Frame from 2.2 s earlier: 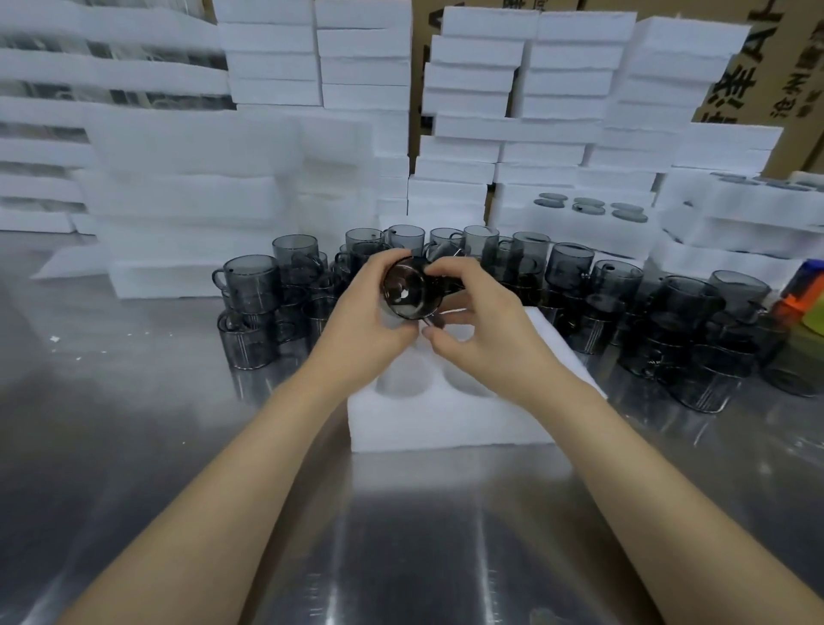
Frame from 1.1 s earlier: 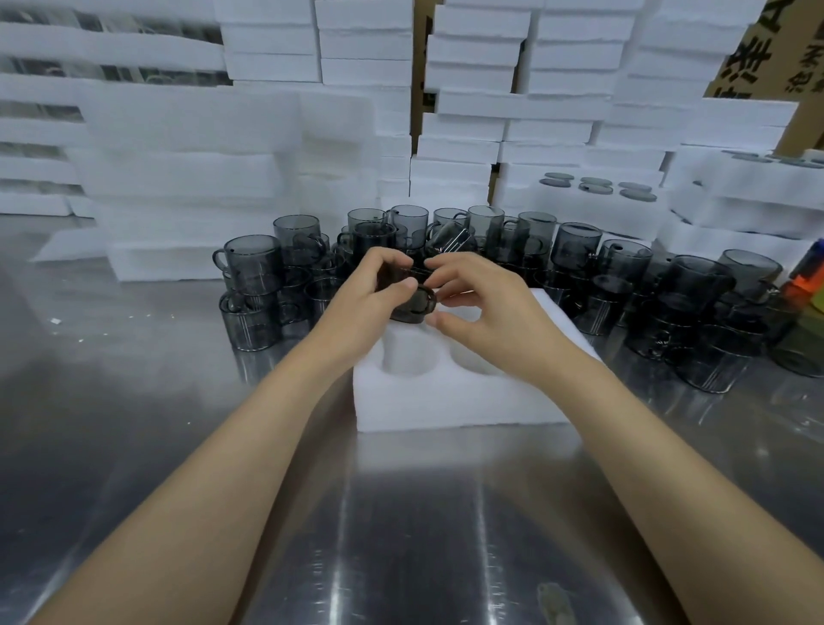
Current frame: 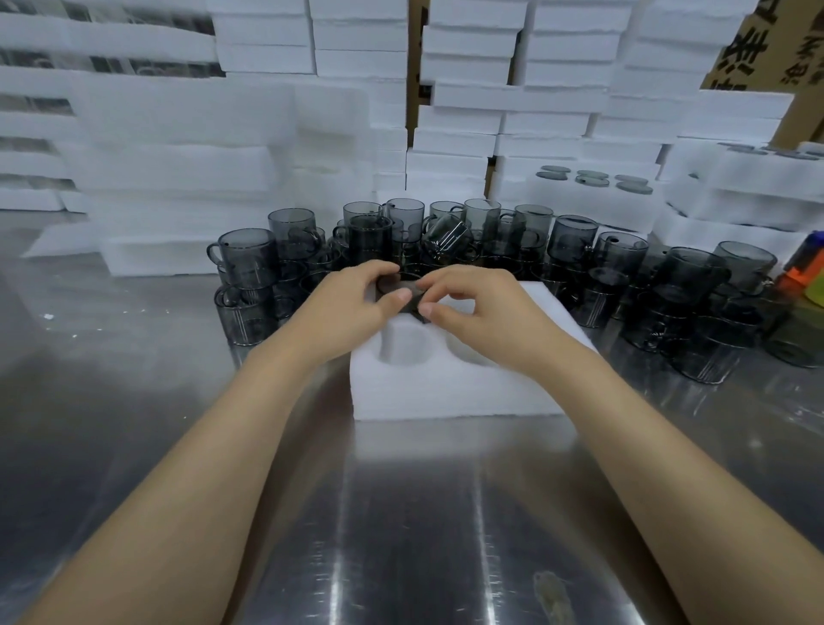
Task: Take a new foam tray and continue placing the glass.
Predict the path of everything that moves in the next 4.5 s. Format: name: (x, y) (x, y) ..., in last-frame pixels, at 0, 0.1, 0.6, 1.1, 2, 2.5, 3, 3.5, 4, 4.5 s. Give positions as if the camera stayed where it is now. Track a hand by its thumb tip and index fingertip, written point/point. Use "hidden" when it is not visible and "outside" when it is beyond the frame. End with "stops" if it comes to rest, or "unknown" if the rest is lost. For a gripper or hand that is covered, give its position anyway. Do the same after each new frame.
smoky glass mug: (400, 294) (400, 294) (412, 304) (412, 304) (412, 300) (412, 302) stops
smoky glass mug: (572, 240) (572, 240) (572, 240) (572, 240) (568, 236) (559, 145) (444, 265) (446, 277) (466, 284) (471, 292)
left hand: (405, 285)/(400, 257) (408, 292)/(401, 265) (420, 304)/(419, 284) (420, 301)/(418, 285) (422, 303)/(419, 284) (423, 304)/(422, 282) (449, 302)/(422, 231) (436, 293)/(449, 237) (422, 293)/(447, 238) (429, 299)/(456, 252)
right hand: (423, 307)/(416, 311) (423, 311)/(419, 315) (484, 269)/(465, 271) (604, 285)/(600, 243) (570, 244)/(561, 217) (566, 181)/(560, 163) (458, 277)/(454, 267) (438, 314)/(442, 232) (460, 288)/(460, 233) (463, 292)/(461, 240)

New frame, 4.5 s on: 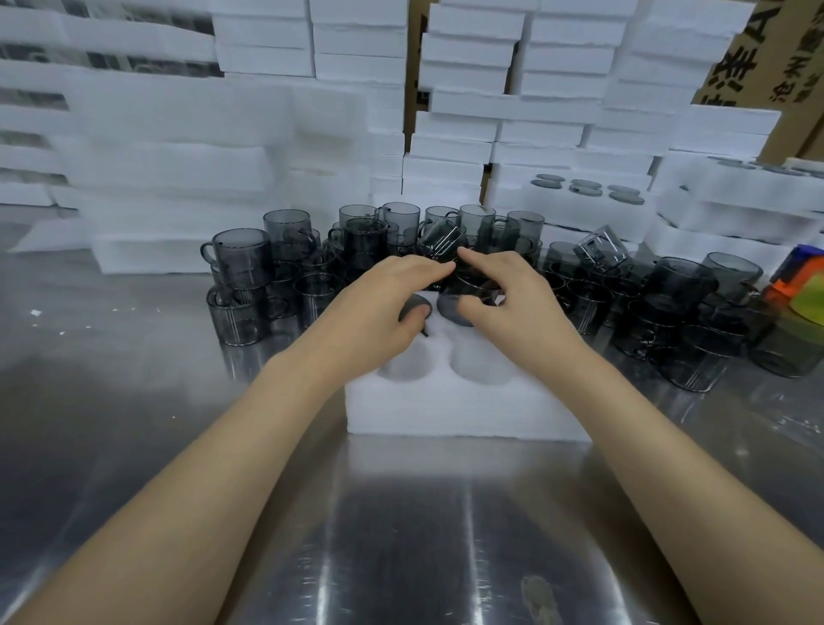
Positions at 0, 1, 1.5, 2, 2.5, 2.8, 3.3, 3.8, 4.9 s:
smoky glass mug: (603, 250) (603, 250) (603, 250) (603, 250) (603, 250) (599, 249) (594, 249) (554, 177) (467, 265)
left hand: (422, 303)/(450, 257) (415, 303)/(453, 284) (409, 299)/(456, 283) (409, 313)/(470, 316) (421, 314)/(448, 321) (443, 319)/(437, 326) (485, 344)/(487, 305) (491, 341)/(484, 305) (445, 299)/(454, 227)
right hand: (456, 296)/(455, 245) (462, 297)/(447, 278) (475, 319)/(448, 285) (481, 311)/(463, 285) (472, 320)/(458, 275) (574, 251)/(543, 228) (602, 259)/(600, 245) (560, 186)/(562, 182) (496, 288)/(467, 227)

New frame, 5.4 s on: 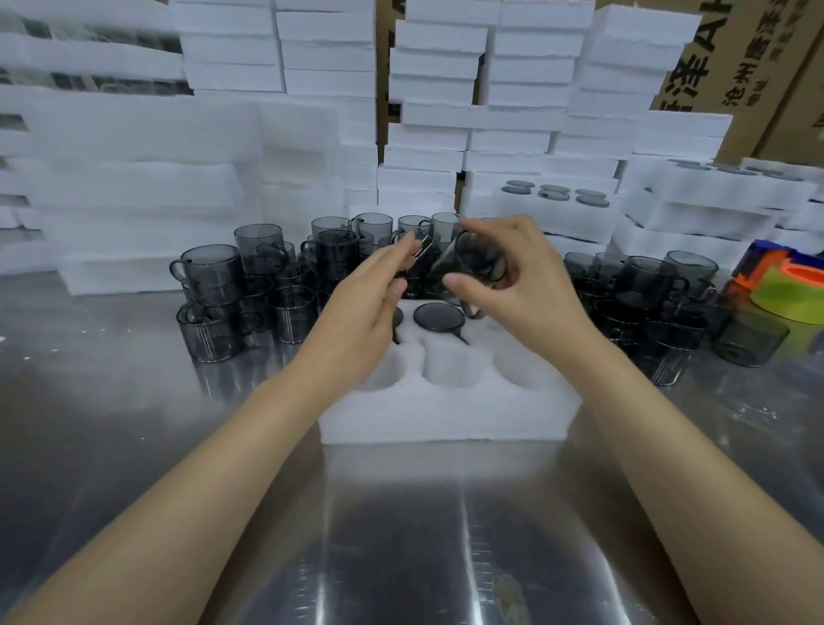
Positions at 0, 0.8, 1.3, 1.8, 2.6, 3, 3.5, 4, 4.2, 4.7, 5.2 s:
smoky glass mug: (469, 265) (501, 305) (498, 315) stops
smoky glass mug: (645, 283) (645, 283) (645, 283) (645, 283) (622, 273) (416, 302) (430, 326) (377, 336) (372, 347) (373, 353) (370, 359)
left hand: (395, 278)/(414, 228) (399, 278)/(420, 251) (404, 285)/(426, 274) (405, 286)/(429, 278) (402, 290)/(429, 285) (383, 246)/(402, 239) (401, 264)/(419, 281) (350, 255)/(381, 259) (353, 255)/(382, 259) (380, 271)/(397, 269) (375, 276)/(398, 283)
right hand: (447, 273)/(457, 218) (482, 308)/(468, 285) (460, 310)/(453, 287) (532, 288)/(525, 268) (627, 276)/(617, 236) (472, 293)/(443, 300) (474, 299)/(449, 304) (388, 347)/(395, 331) (384, 362)/(387, 340) (391, 342)/(373, 347) (382, 360)/(367, 357)

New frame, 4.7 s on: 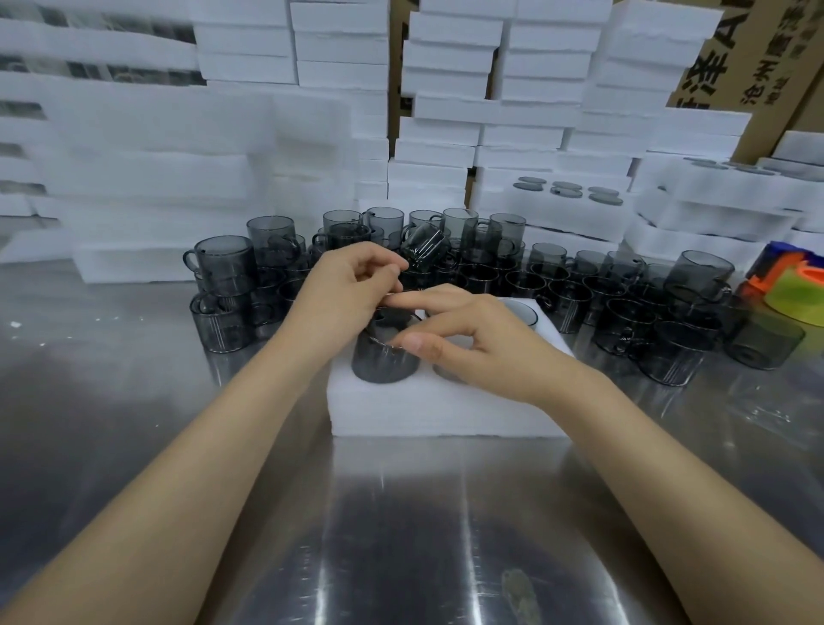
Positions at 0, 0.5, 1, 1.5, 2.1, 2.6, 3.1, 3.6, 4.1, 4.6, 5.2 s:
smoky glass mug: (224, 265) (224, 265) (224, 265) (224, 265) (225, 259) (271, 180) (436, 265) (455, 268) (466, 340) (462, 351) (460, 356)
left hand: (393, 264)/(411, 263) (388, 269)/(410, 277) (365, 291)/(398, 275) (365, 301)/(386, 264) (237, 256)/(208, 252) (291, 200)/(282, 192) (411, 286)/(417, 272) (418, 262)/(424, 253) (363, 221)/(387, 256) (276, 270)/(280, 232) (262, 284)/(245, 240)
right hand: (404, 336)/(386, 340) (394, 353)/(379, 350) (391, 355)/(379, 354) (390, 370)/(369, 354) (398, 368)/(375, 315) (394, 369)/(373, 326) (423, 309)/(445, 226) (423, 303)/(444, 221) (464, 379)/(429, 312) (436, 348)/(402, 316) (439, 370)/(405, 318)

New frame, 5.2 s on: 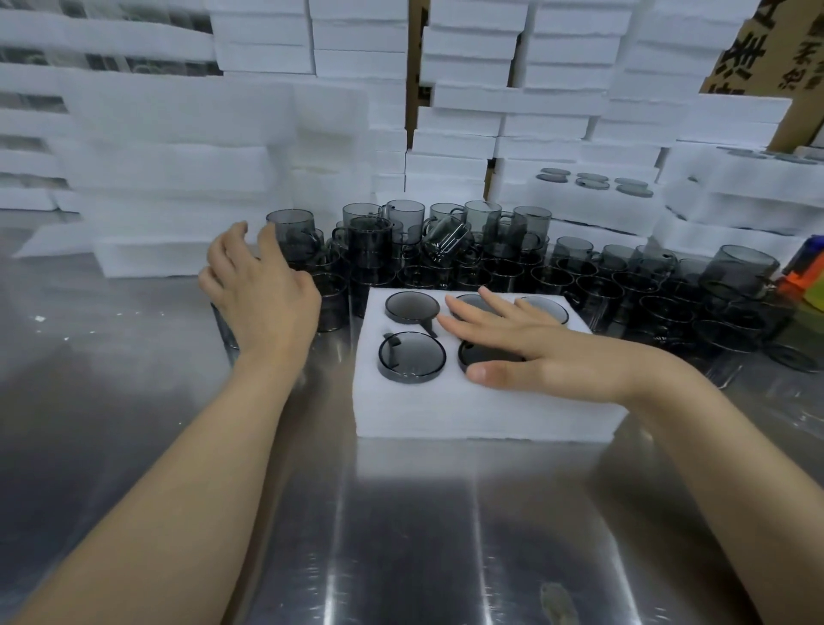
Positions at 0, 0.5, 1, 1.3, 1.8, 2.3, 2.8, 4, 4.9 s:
smoky glass mug: (237, 320) (237, 320) (247, 311) (318, 308) (498, 298) (517, 281) (508, 287) (575, 267) (580, 289)
left hand: (283, 279)/(265, 234) (285, 286)/(266, 246) (285, 314)/(251, 278) (280, 283)/(218, 190) (510, 340)/(501, 208) (399, 325)/(412, 312) (402, 318)/(406, 317) (419, 320)/(432, 304) (419, 321)/(434, 303)
right hand: (470, 371)/(432, 315) (492, 388)/(459, 346) (491, 385)/(460, 340) (487, 349)/(461, 334) (478, 343)/(477, 256) (487, 320)/(511, 260) (484, 329)/(501, 268) (551, 237)/(564, 236) (577, 335)/(561, 256)

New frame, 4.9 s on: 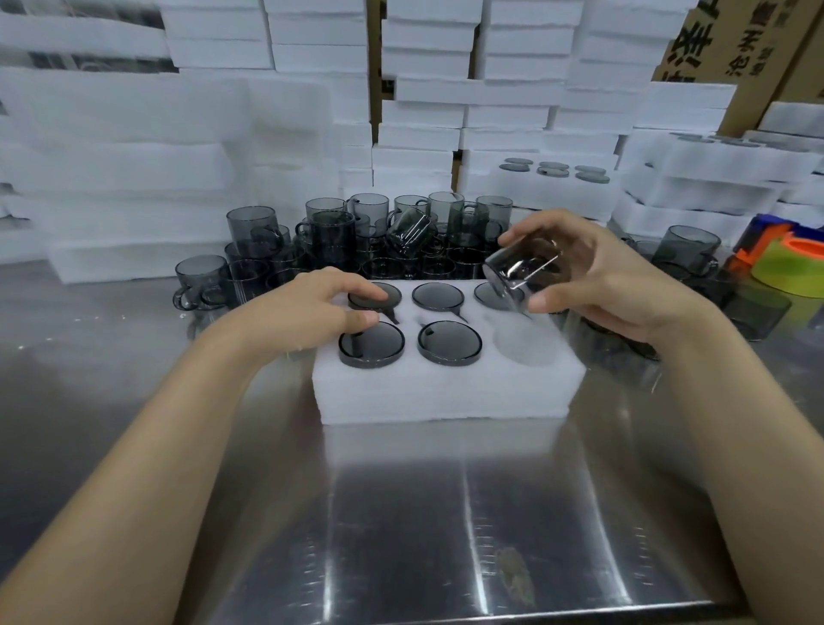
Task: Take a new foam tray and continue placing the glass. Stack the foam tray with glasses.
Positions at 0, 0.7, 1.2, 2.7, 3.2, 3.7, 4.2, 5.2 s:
white foam tray: (447, 352) (447, 352) (447, 352) (457, 358) (449, 260) (457, 256) (558, 128) (549, 150)
smoky glass mug: (375, 296) (375, 296) (375, 296) (375, 296) (371, 201) (382, 201) (492, 66) hidden
smoky glass mug: (438, 296) (438, 296) (438, 296) (438, 296) (445, 200) (451, 201) (557, 72) hidden
smoky glass mug: (497, 296) (497, 296) (497, 296) (497, 296) (519, 197) (518, 200) (624, 78) hidden
smoky glass mug: (371, 344) (371, 344) (371, 344) (371, 344) (366, 266) (381, 251) (495, 115) hidden
smoky glass mug: (449, 343) (449, 343) (449, 343) (449, 343) (452, 265) (464, 248) (569, 122) hidden
smoky glass mug: (525, 271) (529, 331) (526, 331) (535, 348) (537, 265) (540, 252) (643, 137) hidden
left hand: (380, 310)/(395, 292) (380, 314)/(397, 295) (379, 315)/(396, 296) (408, 332)/(381, 342) (374, 236)/(390, 239) (369, 229)/(388, 231) (402, 281)/(421, 306) (414, 290)/(429, 316)
right hand: (527, 315)/(510, 240) (527, 336)/(488, 321) (497, 286)/(467, 286) (504, 291)/(534, 320) (539, 218)/(528, 227) (543, 230)/(510, 246) (646, 140)/(633, 142) (556, 129)/(552, 107)

